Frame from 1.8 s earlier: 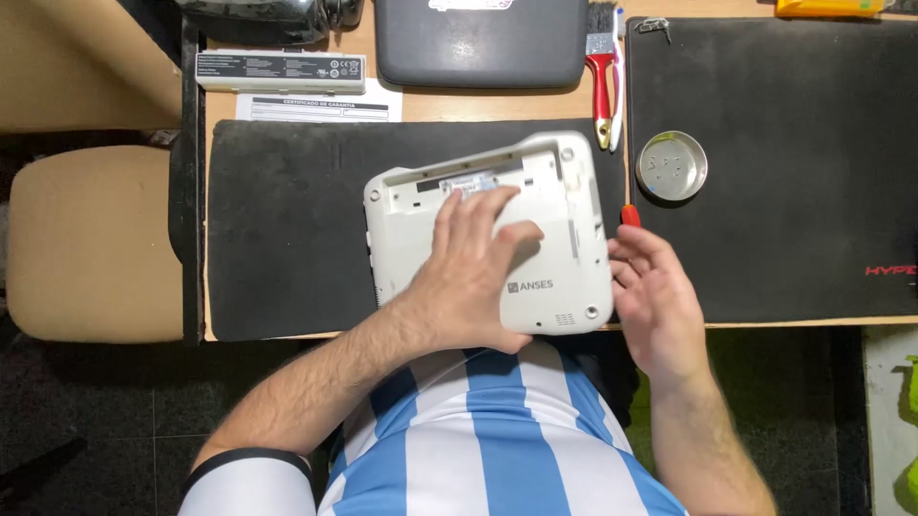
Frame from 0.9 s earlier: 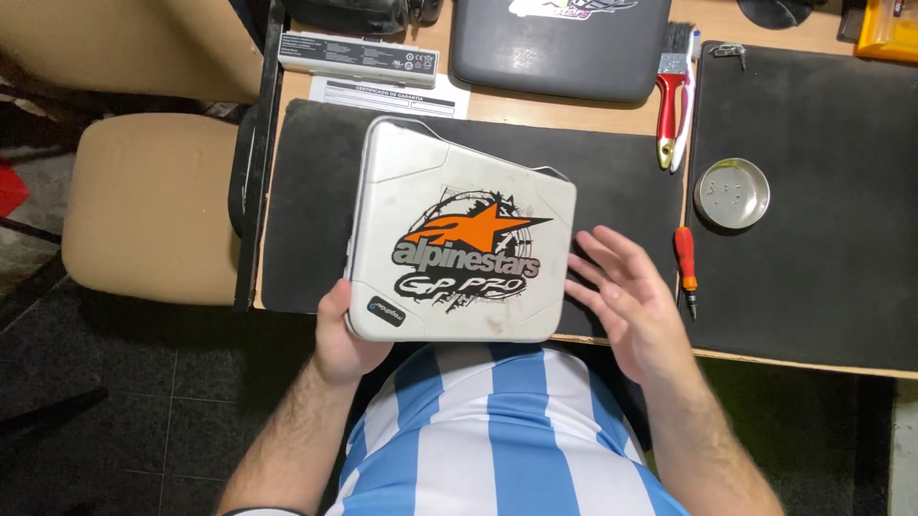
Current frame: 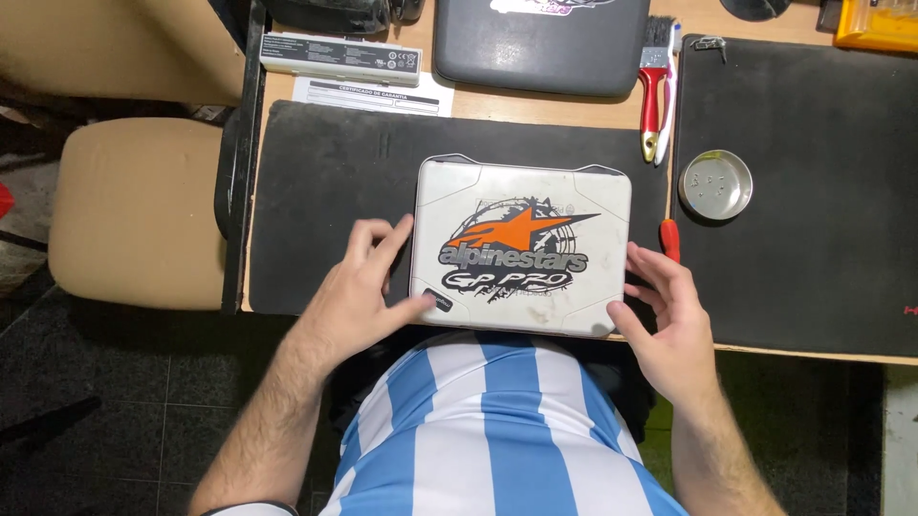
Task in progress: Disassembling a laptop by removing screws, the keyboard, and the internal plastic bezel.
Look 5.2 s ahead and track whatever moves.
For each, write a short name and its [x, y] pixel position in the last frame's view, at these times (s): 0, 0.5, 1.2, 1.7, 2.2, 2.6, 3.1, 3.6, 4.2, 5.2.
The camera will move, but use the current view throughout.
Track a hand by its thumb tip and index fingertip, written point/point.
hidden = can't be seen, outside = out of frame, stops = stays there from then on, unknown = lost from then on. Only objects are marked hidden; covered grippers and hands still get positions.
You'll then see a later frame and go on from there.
small white and black laptop: [521, 248] [519, 247] [519, 221] [526, 170] [536, 173] [547, 178] [545, 173] [533, 165] stops
black laptop keyboard: hidden hidden [529, 239] [529, 239] [529, 239] [529, 239] [529, 239] [543, 235] [535, 256] [532, 277]
left hand: [427, 303]/[407, 219] [418, 328]/[446, 228] [407, 127]/[429, 143] [422, 73]/[433, 82] [440, 131]/[423, 100] [474, 219]/[432, 149] [465, 229]/[461, 184] [500, 251]/[475, 179] [469, 253]/[482, 241] [489, 314]/[516, 250]
right hand: [609, 308]/[640, 251] [626, 300]/[654, 250] [623, 291]/[642, 257] [608, 304]/[619, 267] [613, 308]/[623, 272] [613, 306]/[642, 247] [615, 296]/[642, 240] [603, 274]/[637, 205] [604, 276]/[605, 260] [598, 315]/[598, 305]

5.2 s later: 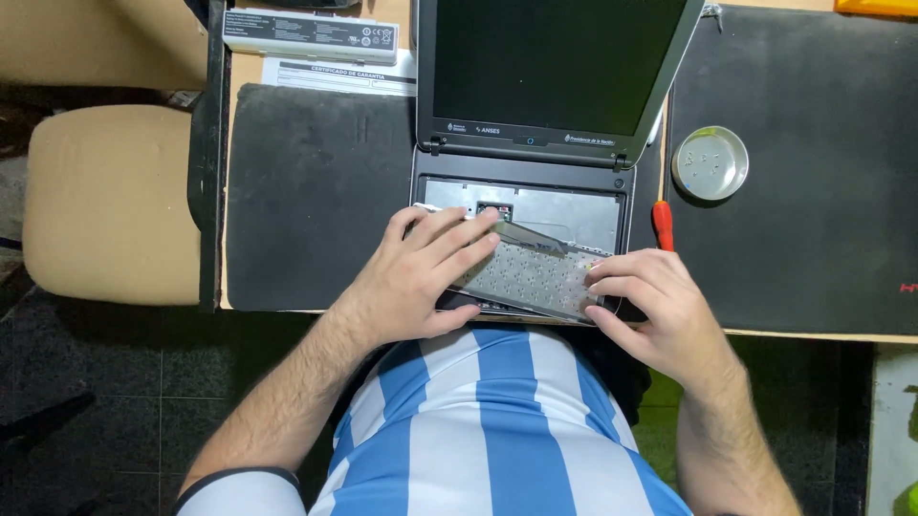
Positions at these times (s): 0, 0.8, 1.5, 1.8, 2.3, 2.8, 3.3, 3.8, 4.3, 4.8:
black laptop keyboard: [519, 267] [516, 266] [513, 267] [514, 267] [514, 266] [516, 264] [515, 264] [514, 263] [513, 261] [342, 198]
red and orange screwdriver: [663, 229] [661, 200] [509, 165] [508, 168] [523, 160] [543, 170] [538, 168] [573, 148] [658, 214] [651, 228]
left hand: [477, 304]/[502, 238] [485, 297]/[495, 252] [492, 300]/[489, 265] [492, 300]/[488, 266] [494, 301]/[488, 267] [493, 299]/[489, 265] [494, 300]/[490, 264] [489, 300]/[476, 275] [485, 300]/[492, 223] [357, 275]/[274, 239]
right hand: [588, 303]/[588, 293] [646, 215]/[653, 190] [502, 191]/[509, 140] [499, 191]/[507, 149] [509, 184]/[522, 135] [527, 194]/[542, 148] [521, 194]/[536, 148] [548, 179]/[569, 113] [644, 233]/[655, 188] [649, 244]/[660, 191]

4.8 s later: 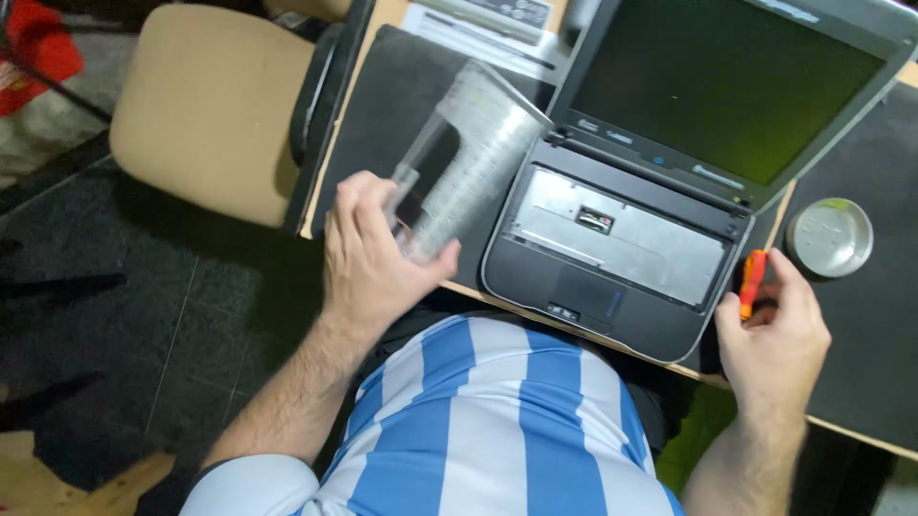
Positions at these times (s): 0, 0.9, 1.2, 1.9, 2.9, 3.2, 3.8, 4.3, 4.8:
black laptop keyboard: [462, 162] [395, 140] stops
red and orange screwdriver: [752, 284] [785, 266] stops
left hand: [447, 241]/[389, 183] [550, 218]/[529, 156] [583, 206]/[576, 132] [578, 207]/[597, 135] [571, 203]/[578, 154] [575, 205]/[581, 148] [574, 207]/[589, 147] [574, 203]/[591, 159] [557, 195]/[578, 168]
right hand: [740, 299]/[772, 250] [665, 316]/[690, 278] [664, 320]/[687, 279] [662, 318]/[676, 280] [669, 310]/[681, 280] [665, 310]/[677, 281] [661, 311]/[676, 283] [659, 314]/[676, 283] [665, 307]/[684, 278]

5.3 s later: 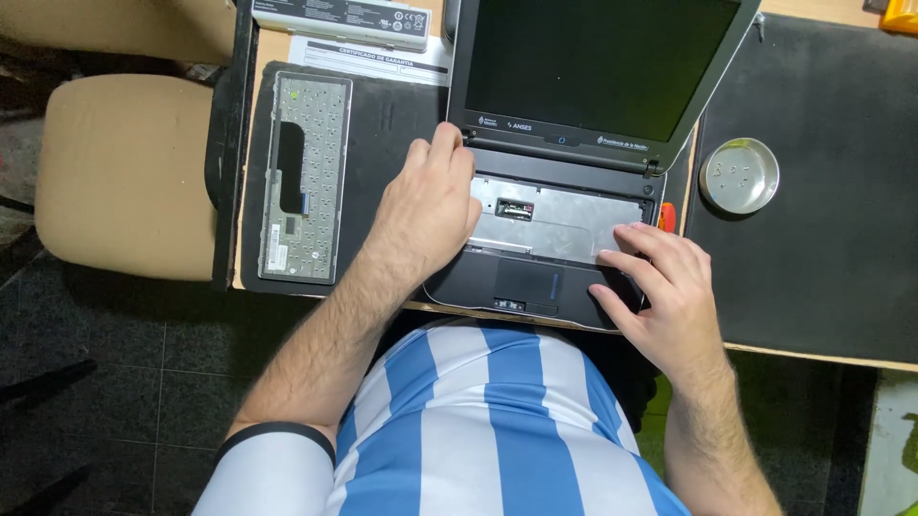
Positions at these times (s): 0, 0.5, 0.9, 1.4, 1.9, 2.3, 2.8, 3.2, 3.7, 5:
black laptop keyboard: [306, 178] [306, 178] [306, 178] [306, 178] [306, 178] [306, 178] [306, 178] [306, 178] hidden [281, 132]
silver metal cover plate: [546, 224] [544, 225] [542, 224] [530, 218] [530, 225] [541, 225] [563, 273] [532, 262] [298, 152] [264, 122]
left hand: [459, 194]/[463, 176] [469, 175]/[468, 168] [489, 191]/[470, 174] [460, 175]/[452, 181] [452, 176]/[457, 192] [459, 182]/[467, 196] [461, 336]/[473, 314] [482, 336]/[465, 296] [331, 220]/[265, 200] [285, 197]/[276, 174]
right hand: [594, 284]/[601, 255] [593, 287]/[601, 253] [593, 288]/[601, 254] [587, 286]/[583, 262] [629, 254]/[661, 209] [632, 255]/[667, 211] [662, 262]/[668, 267] [613, 263]/[626, 240] [514, 280]/[515, 250] [510, 280]/[505, 268]

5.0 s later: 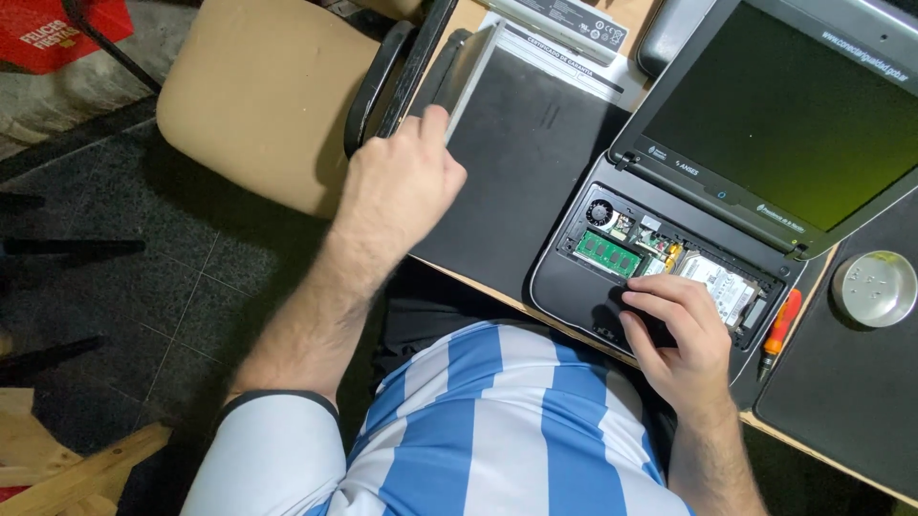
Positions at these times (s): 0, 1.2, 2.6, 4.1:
small white and black laptop: [714, 202] [714, 202] [721, 206] [698, 218]
black laptop keyboard: [462, 93] [460, 126] [447, 133] [447, 133]
red and orange screwdriver: [780, 328] [780, 328] [780, 328] [860, 312]
left hand: [437, 155]/[439, 130] [462, 197]/[432, 136] [565, 230]/[595, 220] [589, 195]/[597, 141]
right hand: [622, 307]/[625, 295] [622, 315]/[625, 300] [767, 342]/[834, 308] [840, 286]/[858, 289]

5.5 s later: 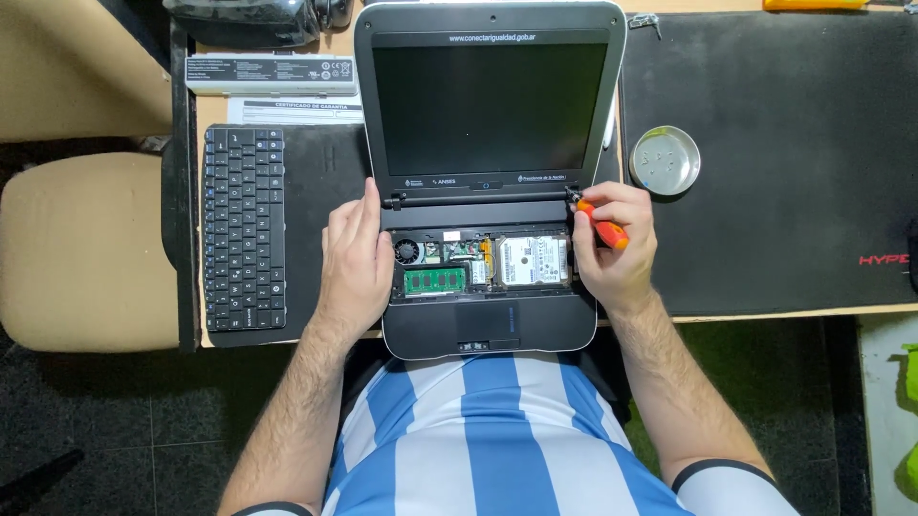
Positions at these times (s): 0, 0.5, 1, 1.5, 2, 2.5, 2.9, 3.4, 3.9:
left hand: [381, 236]/[373, 184] [379, 235]/[372, 182] [379, 234]/[374, 186] [364, 207]/[362, 167] [375, 184]/[385, 184] [373, 178]/[383, 173] [386, 229]/[375, 187] [391, 231]/[372, 186] [395, 231]/[372, 186]
right hand: [580, 205]/[599, 211] [602, 254]/[609, 222] [585, 258]/[606, 230] [596, 254]/[603, 217] [597, 253]/[609, 222] [628, 250]/[592, 218] [625, 244]/[604, 212] [581, 260]/[604, 231] [595, 243]/[587, 212]

